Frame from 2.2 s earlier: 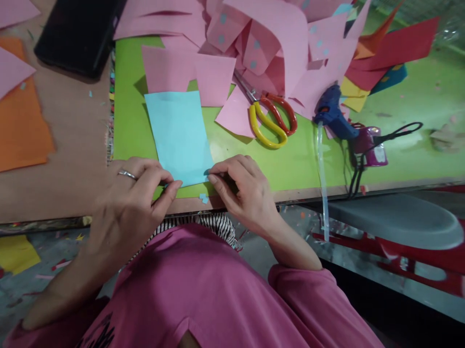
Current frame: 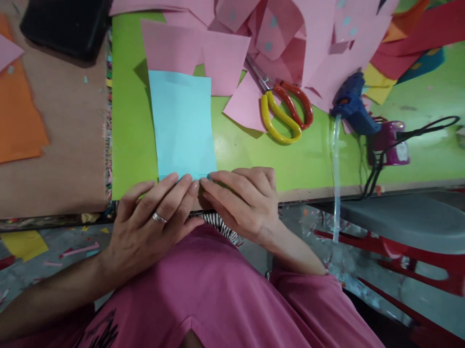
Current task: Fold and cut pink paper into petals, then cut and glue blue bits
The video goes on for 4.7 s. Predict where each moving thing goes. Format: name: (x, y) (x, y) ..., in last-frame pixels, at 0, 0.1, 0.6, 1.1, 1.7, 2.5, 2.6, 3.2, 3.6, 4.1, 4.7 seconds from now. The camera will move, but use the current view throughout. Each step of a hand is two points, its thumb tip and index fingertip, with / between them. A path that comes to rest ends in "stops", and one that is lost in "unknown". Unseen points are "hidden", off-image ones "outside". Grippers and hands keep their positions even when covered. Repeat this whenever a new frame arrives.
light blue paper sheet: (183, 125) (183, 125) (182, 128) (180, 129) (185, 126) (184, 128) (183, 129) (189, 131) (192, 127) (209, 145) (196, 192)
left hand: (195, 211)/(198, 183) (190, 210)/(195, 180) (157, 197)/(179, 169) (168, 206)/(179, 173) (211, 227)/(205, 182) (185, 227)/(182, 189) (184, 231)/(182, 191) (173, 221)/(172, 185) (190, 219)/(188, 180) (193, 210)/(196, 185) (190, 192)/(192, 181)
right hand: (209, 191)/(202, 183) (208, 191)/(202, 182) (204, 191)/(197, 178) (207, 192)/(195, 179) (209, 196)/(199, 178) (197, 207)/(190, 180) (200, 203)/(197, 177) (200, 209)/(205, 170) (195, 212)/(204, 170) (211, 213)/(219, 185) (229, 219)/(212, 190)

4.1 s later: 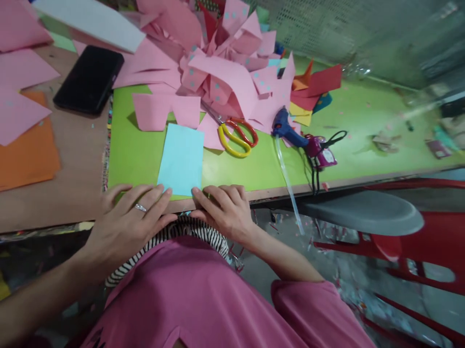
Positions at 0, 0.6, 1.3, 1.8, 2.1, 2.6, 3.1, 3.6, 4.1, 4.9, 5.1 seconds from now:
light blue paper sheet: (182, 160) (168, 186) (171, 175) (156, 179) (153, 175) (143, 174) (135, 165) (145, 179) stops
scissors with red and yellow handles: (230, 130) (230, 130) (229, 130) (235, 139) (248, 145) (310, 154) (238, 214) (232, 213) stops
left hand: (174, 212)/(174, 190) (163, 186)/(167, 182) (164, 152)/(159, 154) (135, 156)/(134, 150) (133, 153)/(127, 147) (128, 144)/(116, 138) (106, 142)/(105, 130) (131, 159)/(136, 151) (135, 160)/(139, 155) stops
right hand: (188, 213)/(193, 190) (187, 198)/(179, 184) (237, 134)/(236, 124) (249, 154)/(249, 152) (259, 160)/(254, 156) (256, 197)/(246, 156) (236, 248)/(218, 227) (226, 252)/(215, 227) (227, 251)/(216, 229) (227, 251)/(220, 231) (226, 252)/(223, 233)

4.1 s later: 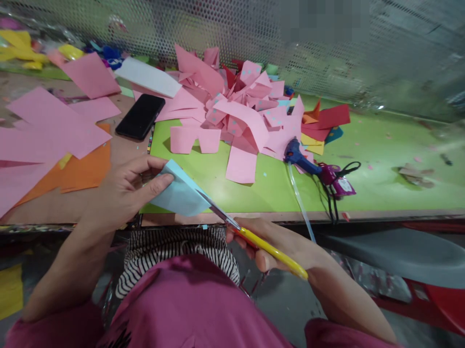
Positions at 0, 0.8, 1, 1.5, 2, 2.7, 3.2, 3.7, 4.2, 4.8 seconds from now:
light blue paper sheet: (179, 192) (178, 193) (178, 193) (179, 195) (181, 200) (181, 201) (181, 202) (181, 203) (183, 205) (185, 205)
scissors with red and yellow handles: (243, 232) (242, 232) (241, 231) (241, 231) (237, 233) (236, 231) (234, 232) (230, 231) (226, 229) (224, 225)
left hand: (171, 176)/(175, 173) (172, 178)/(174, 173) (172, 178)/(174, 174) (173, 180)/(174, 175) (176, 186)/(178, 177) (174, 187)/(176, 179) (175, 186)/(176, 177) (174, 189)/(176, 180) (178, 189)/(180, 184) (182, 189)/(182, 182)
right hand: (239, 264)/(228, 244) (239, 262)/(233, 247) (239, 263)/(235, 249) (237, 263)/(237, 251) (245, 265)/(228, 250) (243, 256)/(233, 252) (234, 258)/(237, 253) (231, 258)/(235, 252) (232, 253)/(231, 250) (226, 247)/(230, 246)

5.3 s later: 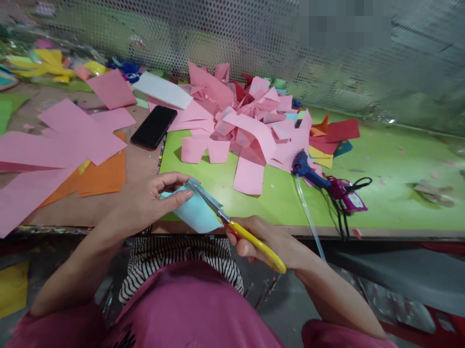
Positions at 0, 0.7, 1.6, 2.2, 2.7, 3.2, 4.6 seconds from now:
light blue paper sheet: (195, 210) (118, 143) (152, 155) stops
scissors with red and yellow handles: (232, 225) (251, 204) (258, 187) (266, 165) (254, 171) (252, 170) (254, 193)
narrow light blue paper strip: (207, 194) (209, 206) (218, 198) (225, 213) (225, 198) (225, 199) (211, 194)
left hand: (193, 191)/(194, 184) (213, 235)/(216, 212) (211, 181)/(210, 174) (219, 229)/(213, 228) (224, 215)/(213, 212) (225, 212)/(214, 219) (212, 191)/(198, 197)
right hand: (236, 248)/(236, 246) (238, 209)/(257, 215) (230, 210)/(245, 202) (233, 189)/(251, 182) (228, 195)/(241, 188) (224, 194)/(238, 186) (222, 218)/(239, 206)

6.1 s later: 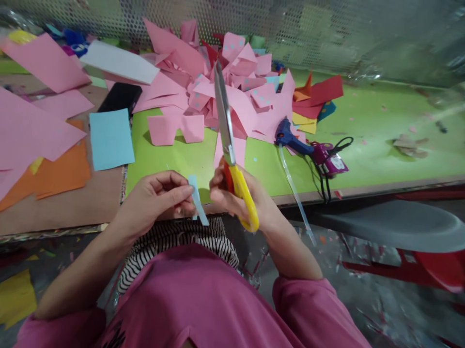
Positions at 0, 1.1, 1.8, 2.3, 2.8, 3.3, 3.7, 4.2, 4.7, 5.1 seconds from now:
scissors with red and yellow handles: (231, 164) (229, 176) (222, 210) (219, 211) (219, 211) (228, 206) (230, 185) (222, 178) (225, 183) (245, 173)
narrow light blue paper strip: (197, 200) (199, 199) (186, 178) (193, 191) (195, 195) (191, 191) (193, 191) (188, 196) (189, 183) (192, 180)
left hand: (196, 188)/(188, 191) (196, 196)/(198, 194) (187, 177)/(173, 179) (194, 182)/(180, 186) (192, 182)/(182, 188) (189, 180)/(178, 187) (191, 180)/(186, 186) (195, 196)/(188, 198) (186, 176)/(177, 179) (190, 167)/(179, 170)
right hand: (202, 199)/(217, 184) (199, 206)/(212, 198) (205, 240)/(222, 203) (204, 238)/(221, 204) (203, 236)/(225, 214) (210, 233)/(229, 221) (195, 210)/(216, 197) (193, 209)/(205, 200) (195, 203)/(212, 197) (214, 190)/(231, 183)

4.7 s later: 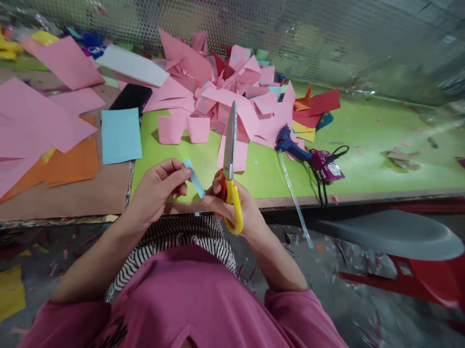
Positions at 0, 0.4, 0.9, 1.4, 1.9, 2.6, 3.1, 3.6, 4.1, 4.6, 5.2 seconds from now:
scissors with red and yellow handles: (229, 180) (248, 171) (253, 198) (264, 153) (250, 153) (222, 141) (223, 190) (216, 196) stops
narrow light blue paper strip: (195, 179) (198, 176) (210, 186) (198, 190) (201, 175) (194, 171) (174, 146) (174, 149) (175, 152) (177, 153) (179, 155)
left hand: (193, 171)/(184, 174) (197, 163)/(186, 166) (213, 171)/(201, 177) (198, 174)/(187, 176) (193, 179)/(182, 179) (199, 186)/(191, 188) (187, 163)/(178, 163) (187, 169)/(177, 168) (188, 168)/(177, 170) (190, 169)/(178, 172) (192, 168)/(180, 171)
right hand: (200, 197)/(216, 193) (219, 185)/(234, 181) (210, 190)/(230, 186) (221, 173)/(242, 171) (214, 174)/(235, 167) (202, 170)/(216, 157) (200, 216)/(223, 194) (196, 217)/(214, 192) (194, 218)/(214, 199) (195, 216)/(215, 196) (202, 217)/(222, 211)

